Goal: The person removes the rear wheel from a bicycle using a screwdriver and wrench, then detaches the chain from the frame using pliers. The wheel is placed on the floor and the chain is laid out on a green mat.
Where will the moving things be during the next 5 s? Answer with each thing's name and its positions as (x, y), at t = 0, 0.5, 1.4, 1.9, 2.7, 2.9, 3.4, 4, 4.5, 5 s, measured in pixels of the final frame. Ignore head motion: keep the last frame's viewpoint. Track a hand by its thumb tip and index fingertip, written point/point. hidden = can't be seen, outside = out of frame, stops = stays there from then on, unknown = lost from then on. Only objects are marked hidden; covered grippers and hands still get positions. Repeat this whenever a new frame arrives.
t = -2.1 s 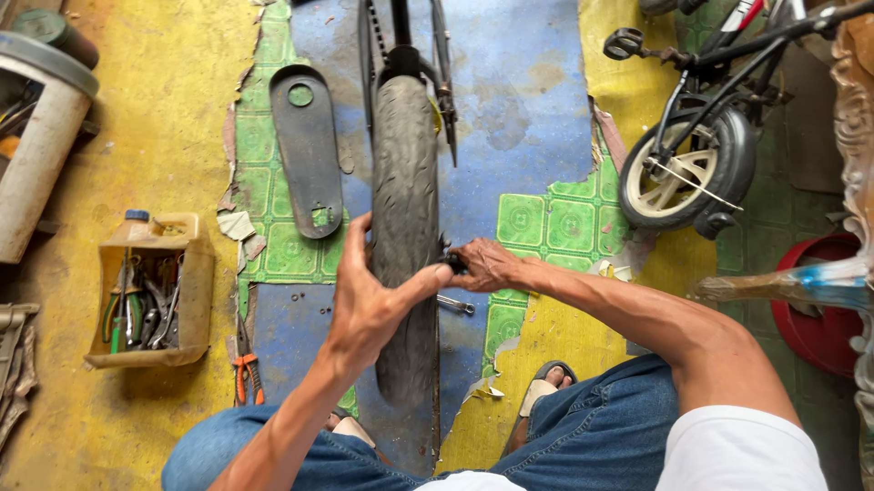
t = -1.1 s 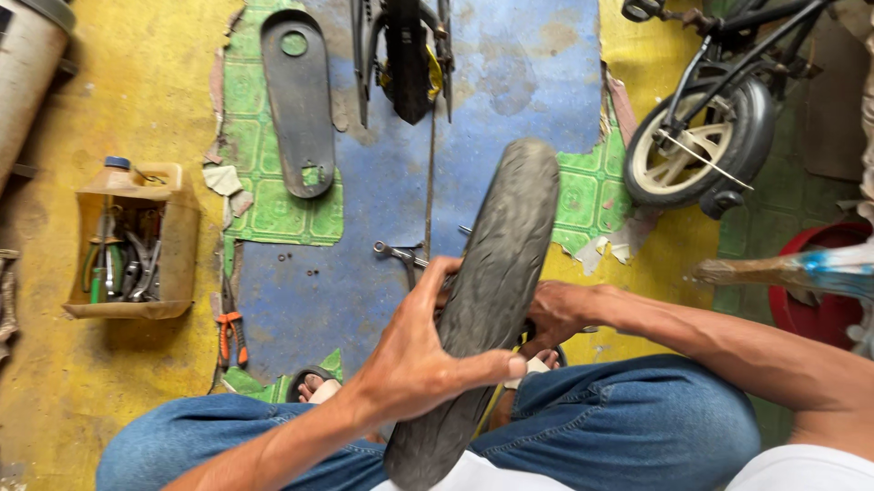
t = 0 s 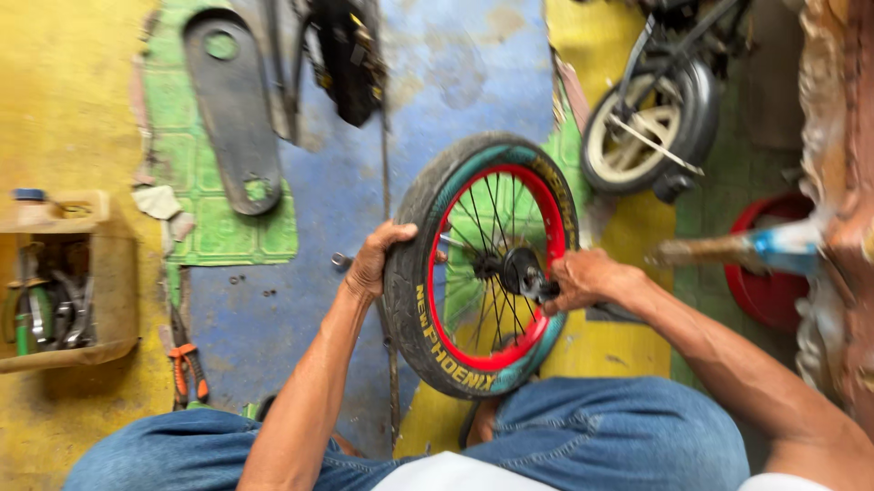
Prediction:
bicycle wheel with red rim: (483, 265) (469, 275) stops
black plastic chain guard: (232, 112) (232, 112) (232, 112) (232, 112) (206, 133) (187, 222) (191, 338) (185, 356) stops
left hand: (413, 231)/(438, 224) (396, 227)/(378, 234) (250, 195)/(239, 220) (227, 186)/(220, 203) (182, 206)/(176, 204) (131, 299)/(126, 312) (151, 443)/(144, 446) (121, 424)/(116, 436) (124, 286)/(98, 274) outside
right hand: (550, 316)/(575, 294) (514, 303)/(539, 280) (514, 287)/(523, 260) (520, 270)/(532, 233) (524, 262)/(537, 227) (521, 258)/(531, 223) (513, 255)/(524, 222) (482, 204)/(486, 168) (407, 191)/(413, 166) (422, 331)/(449, 312)

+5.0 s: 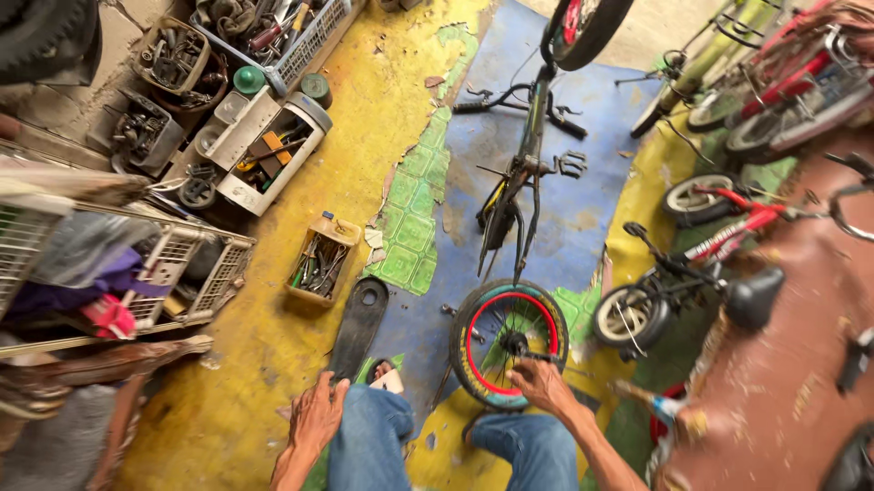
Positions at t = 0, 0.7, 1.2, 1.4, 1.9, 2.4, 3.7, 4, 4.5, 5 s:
left hand: (345, 382)/(331, 373) (257, 389)/(242, 381) (302, 197)/(289, 189) (368, 103)/(356, 95) (418, 38)/(408, 26) outside outside outside (521, 56)/(526, 56) (488, 139)/(499, 145)
right hand: (510, 373)/(515, 370) (518, 345)/(525, 343) (506, 206)/(509, 214) (504, 141)/(507, 154) (541, 142)/(541, 160) (525, 102)/(521, 122) (458, 79)/(452, 98) (468, 97)/(461, 112) (488, 176)/(492, 198) (499, 178)/(501, 186)

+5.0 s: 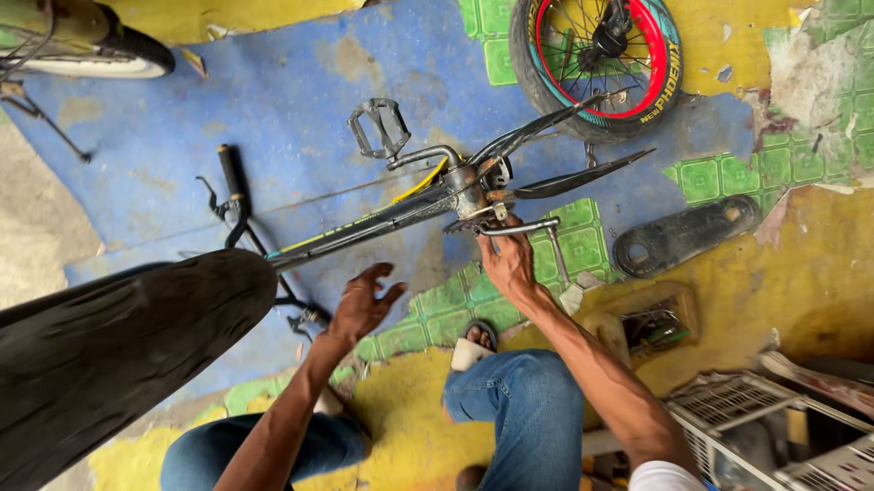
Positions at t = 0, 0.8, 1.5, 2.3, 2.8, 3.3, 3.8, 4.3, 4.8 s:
bicycle chain: (467, 225) (506, 226) (538, 214) (515, 246) (502, 241) (473, 218) (482, 229) (531, 272) (525, 251)
left hand: (408, 285)/(393, 263) (483, 234)/(479, 216) (490, 242)/(492, 224) (513, 276)/(533, 264) (502, 257)/(505, 246) (459, 234)/(456, 233) (463, 236)/(466, 232) (502, 241)/(492, 214) (515, 242)/(517, 240)
right hand: (473, 228)/(478, 215) (538, 205)/(542, 193) (588, 192)/(595, 181) (554, 287)/(544, 277) (508, 272)/(496, 265) (481, 239)/(471, 219) (481, 253)/(477, 245) (604, 254)/(600, 240) (566, 205)/(558, 193)

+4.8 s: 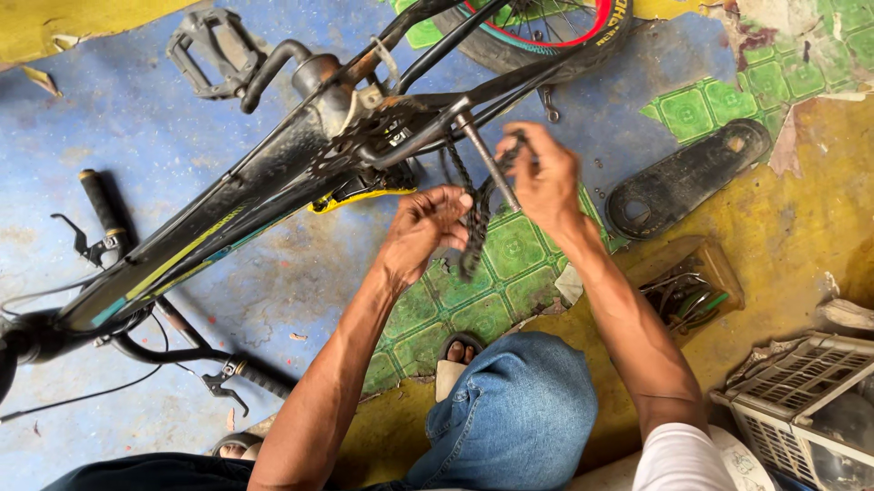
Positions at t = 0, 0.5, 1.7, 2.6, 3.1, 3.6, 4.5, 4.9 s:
bicycle chain: (478, 211) (472, 197) (487, 160) (457, 183) (452, 195) (479, 160) (529, 107) (528, 112)
left hand: (465, 204)/(468, 203) (437, 207)/(445, 211) (459, 187)/(453, 176) (452, 234)/(447, 224) (454, 229)/(443, 233) (432, 209)/(427, 188) (441, 182)/(437, 170) (416, 171)/(422, 163)
right hand: (520, 142)/(505, 126) (521, 149)/(516, 138) (562, 136)/(565, 124) (472, 183)/(479, 181) (481, 200)/(488, 183) (548, 132)/(553, 121) (661, 50)/(636, 62) (679, 48)/(649, 60)

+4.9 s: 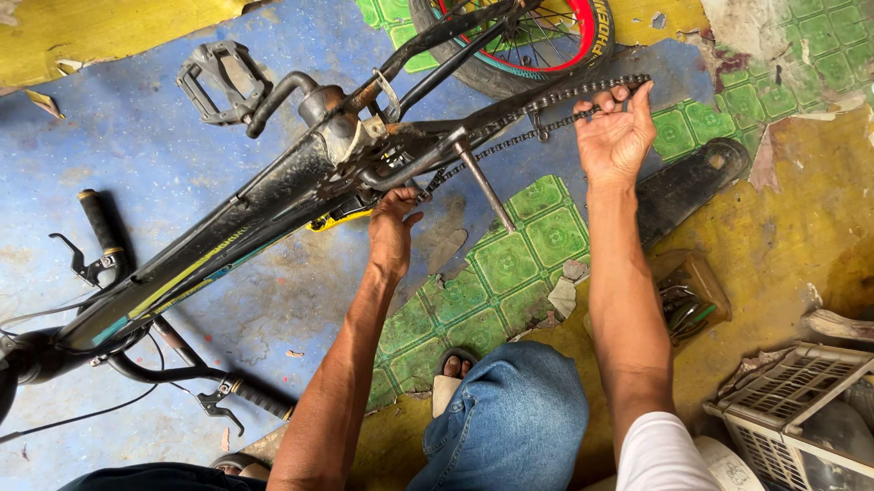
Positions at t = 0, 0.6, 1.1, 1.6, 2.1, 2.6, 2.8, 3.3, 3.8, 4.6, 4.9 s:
bicycle chain: (519, 134) (515, 179) (498, 267) (490, 276) (500, 279) (501, 282) (501, 283) (500, 273) (472, 242) (460, 223) (460, 223)
left hand: (412, 190)/(418, 181) (430, 193)/(423, 187) (420, 197)/(421, 202) (367, 210)/(414, 215) (376, 209)/(417, 217) (387, 215)/(414, 223) (389, 216)/(414, 224) (396, 223)/(409, 227) (417, 229)/(407, 222) (435, 260)/(421, 240) (417, 235)/(445, 238)
right hand: (658, 75)/(631, 85) (627, 107)/(610, 117) (600, 193)/(593, 201) (599, 197)/(588, 204) (610, 195)/(599, 203) (623, 198)/(605, 205) (625, 197)/(604, 202) (617, 197)/(613, 200) (522, 196)/(520, 190) (507, 201)/(503, 195) (546, 225)/(533, 234)

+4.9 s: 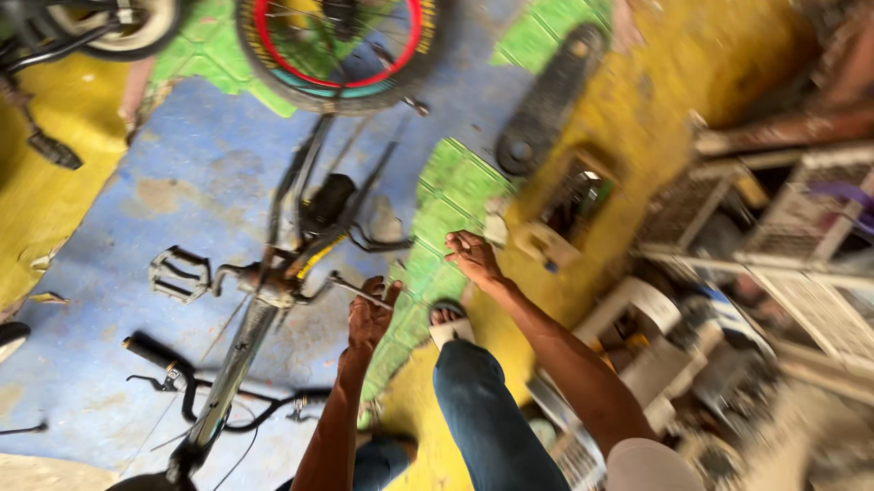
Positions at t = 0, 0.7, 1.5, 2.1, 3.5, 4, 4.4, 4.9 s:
bicycle chain: (382, 244) (382, 244) (382, 244) (382, 244) (382, 244) (382, 244) (382, 244) (352, 232)
pliers with green and yellow handles: hidden hidden hidden (591, 206) (510, 208) (481, 233) (470, 242) (470, 253)
left hand: (356, 283)/(379, 265) (452, 315)/(428, 309) (454, 289)/(431, 275) (485, 196)/(471, 176) (513, 226)/(512, 199) (482, 237)/(477, 231) (463, 229)/(449, 203) (408, 245)/(413, 237)
right hand: (439, 227)/(436, 231) (606, 300)/(593, 306) (587, 276)/(575, 281) (599, 204)/(597, 206) (518, 205)/(513, 207) (469, 250)/(473, 226) (459, 246)/(454, 248) (462, 259)/(456, 259)

